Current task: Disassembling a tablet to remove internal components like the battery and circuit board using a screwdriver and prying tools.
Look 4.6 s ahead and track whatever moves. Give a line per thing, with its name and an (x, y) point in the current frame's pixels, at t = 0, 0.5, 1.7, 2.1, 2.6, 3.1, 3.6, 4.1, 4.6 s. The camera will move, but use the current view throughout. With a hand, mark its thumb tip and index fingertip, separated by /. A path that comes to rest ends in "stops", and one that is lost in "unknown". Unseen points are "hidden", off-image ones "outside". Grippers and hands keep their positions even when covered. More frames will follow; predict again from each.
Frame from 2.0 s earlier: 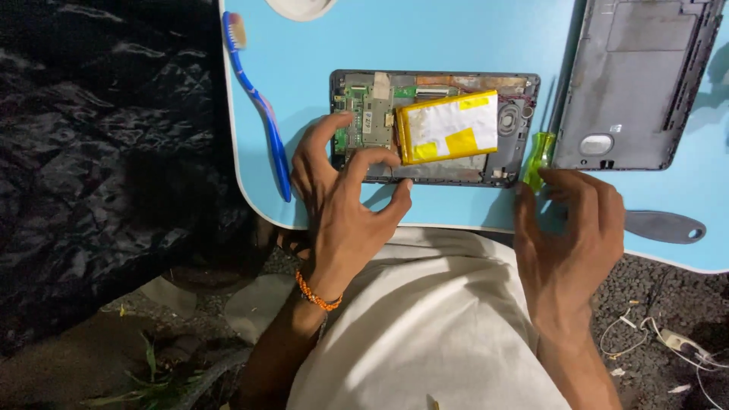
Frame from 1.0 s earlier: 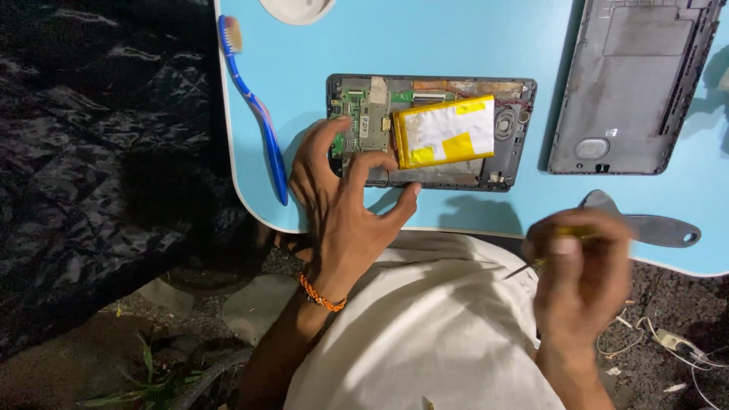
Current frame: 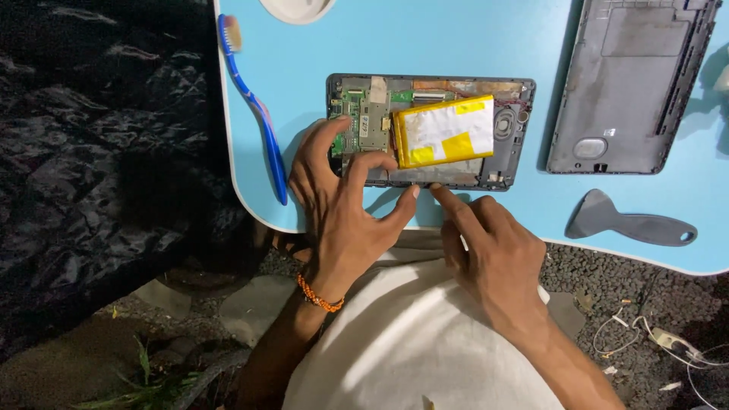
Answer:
left hand: (410, 195)/(392, 166) (406, 187)/(390, 165) (404, 184)/(388, 164) stops
right hand: (461, 234)/(439, 188) (453, 216)/(436, 180) (435, 207)/(418, 187) (441, 214)/(420, 185) (430, 207)/(418, 177) (428, 206)/(419, 186) (422, 194)/(441, 173) (427, 187)/(435, 174) (432, 197)/(437, 173)

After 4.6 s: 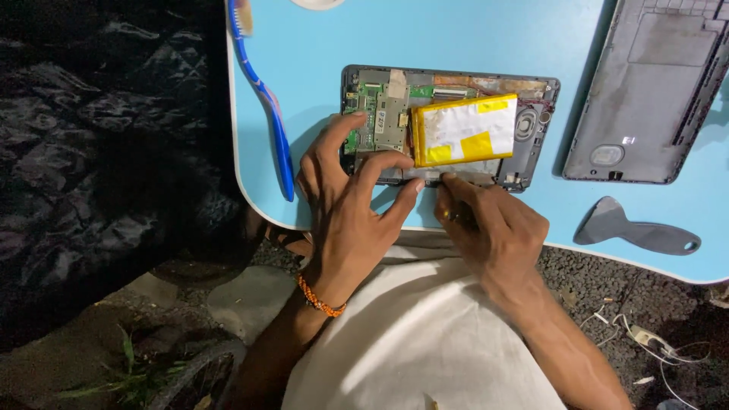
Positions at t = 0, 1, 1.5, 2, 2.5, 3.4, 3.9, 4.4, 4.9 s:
left hand: (418, 183)/(406, 168) (419, 185)/(407, 169) (424, 184)/(409, 168) (419, 183)/(406, 166) (419, 184)/(406, 166) (416, 185)/(406, 170) (404, 187)/(405, 169) stops
right hand: (443, 200)/(451, 176) (445, 187)/(447, 187) (473, 206)/(480, 191) (444, 209)/(440, 190) (447, 203)/(441, 190) (459, 232)/(454, 213) (439, 215)/(426, 188) (438, 208)/(422, 184) (451, 215)/(441, 188)

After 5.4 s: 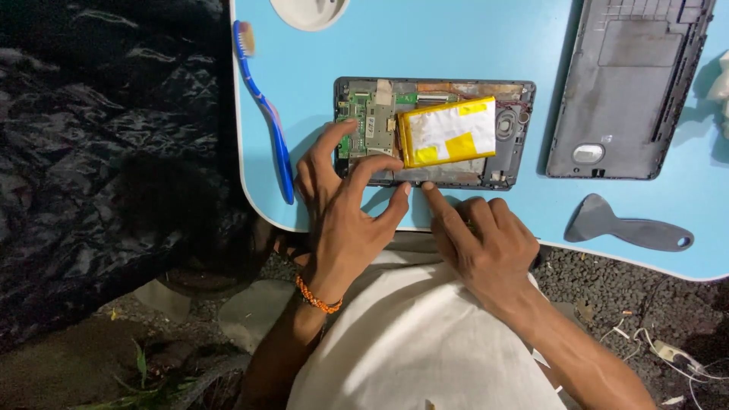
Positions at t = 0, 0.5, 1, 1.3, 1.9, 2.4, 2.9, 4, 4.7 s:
yellow-green handled screwdriver: hidden hidden hidden hidden hidden hidden hidden (470, 255) (455, 259)
left hand: (404, 189)/(397, 169) (404, 187)/(397, 169) (407, 189)/(398, 168) (410, 187)/(396, 168) (409, 187)/(397, 167) (410, 188)/(397, 166) (408, 188)/(395, 167) (410, 190)/(398, 169) (389, 183)/(400, 167)
right hand: (445, 209)/(432, 183) (441, 211)/(433, 188) (445, 210)/(430, 184) (442, 211)/(437, 187) (446, 216)/(428, 188) (442, 218)/(425, 188) (447, 216)/(426, 183) (447, 250)/(458, 248) (437, 252)/(441, 247)

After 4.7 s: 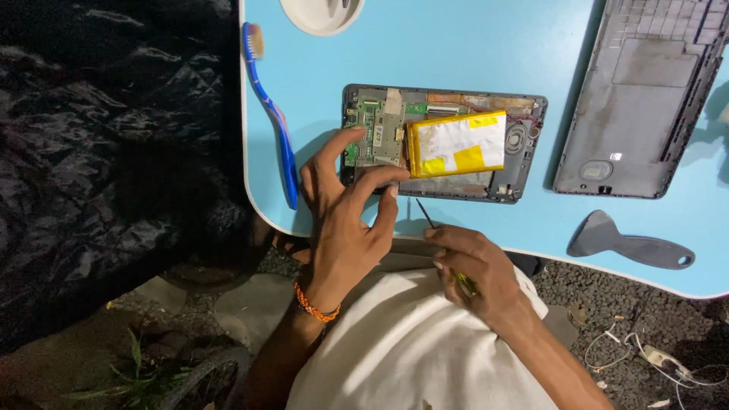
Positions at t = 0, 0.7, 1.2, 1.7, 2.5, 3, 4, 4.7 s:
yellow-green handled screwdriver: (456, 269) (444, 261) (463, 244) (444, 255) (461, 261) (475, 258) outside outside
opened tablet body with circuit board: (441, 143) (438, 144) (440, 144) (438, 146) (442, 145) (440, 147) (436, 152) (454, 164)
left hand: (392, 193)/(405, 178) (397, 192)/(392, 161) (396, 190)/(390, 158) (396, 191)/(388, 160) (387, 194)/(391, 159) (398, 193)/(389, 164) (392, 215)/(382, 155) (383, 206)/(389, 143)
right hand: (438, 261)/(442, 257) (429, 253)/(431, 248) (440, 238)/(450, 228) (431, 263)/(424, 236) (438, 250)/(448, 241) (447, 238)/(468, 236) outside (598, 182)/(605, 130)

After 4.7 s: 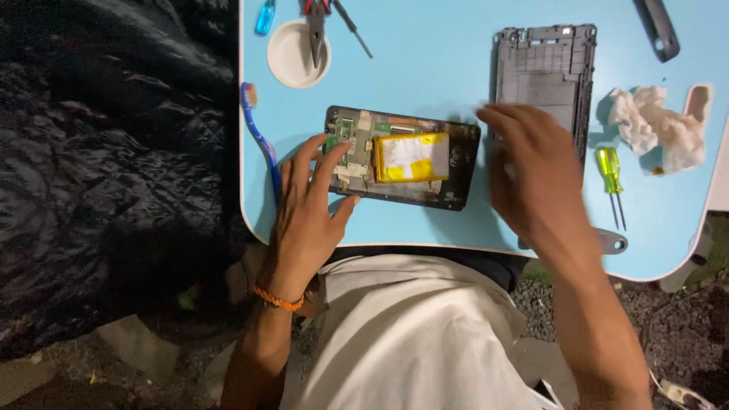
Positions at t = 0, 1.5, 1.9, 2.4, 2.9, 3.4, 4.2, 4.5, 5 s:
silver battery with yellow tape: (411, 157) (393, 165) (395, 165) (391, 164) (393, 164) (390, 163) (391, 170) stops
dark grey tablet back cover: (543, 105) (543, 105) (543, 105) (543, 105) (543, 105) (543, 105) (548, 120) (505, 137) (457, 186)
left hand: (353, 202)/(347, 144) (378, 193)/(378, 154) (383, 198)/(371, 146) (383, 197)/(377, 147) (381, 192)/(378, 145) (381, 208)/(368, 151) (409, 181)/(412, 139) (554, 229)/(517, 110) (427, 207)/(430, 163)
right hand: (497, 153)/(482, 112) (419, 204)/(402, 191) (415, 202)/(401, 187) (432, 170)/(418, 153) (417, 173)/(397, 156) (558, 155)/(582, 135) (583, 177)/(615, 148) (524, 236)/(550, 237) (498, 217)/(511, 176)

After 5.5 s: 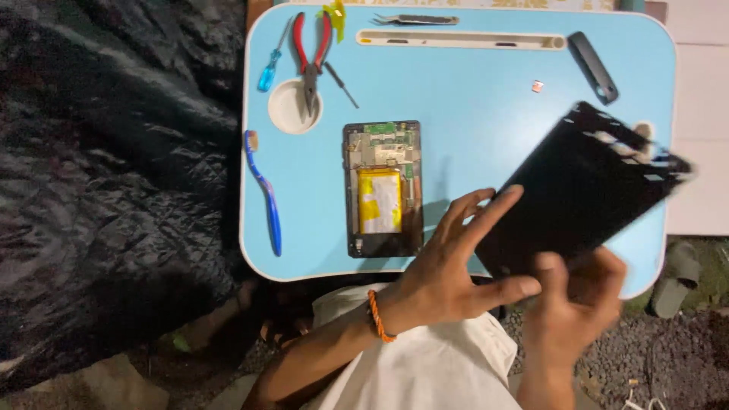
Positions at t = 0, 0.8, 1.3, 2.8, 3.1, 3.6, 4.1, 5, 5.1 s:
dark grey tablet back cover: (579, 194) (479, 149) (485, 137) (366, 161) (420, 182) (396, 202) (388, 193) stops
crumpled white tissue: (608, 163) (610, 172) (464, 207) (637, 185) (634, 179) stops
left hand: (530, 293)/(514, 191) (435, 175)/(493, 151) (411, 180)/(463, 169) (371, 211)/(383, 153) (455, 253)/(393, 165) (397, 266)/(376, 206) (389, 263)/(366, 196) stops
right hand: (549, 259)/(579, 249) (600, 167)/(608, 153) (498, 213)/(482, 214) (639, 190)/(651, 182) (459, 238)/(460, 187) (429, 196)/(438, 177) (418, 187)/(429, 172) (410, 192)/(429, 170) (409, 195)/(429, 171)

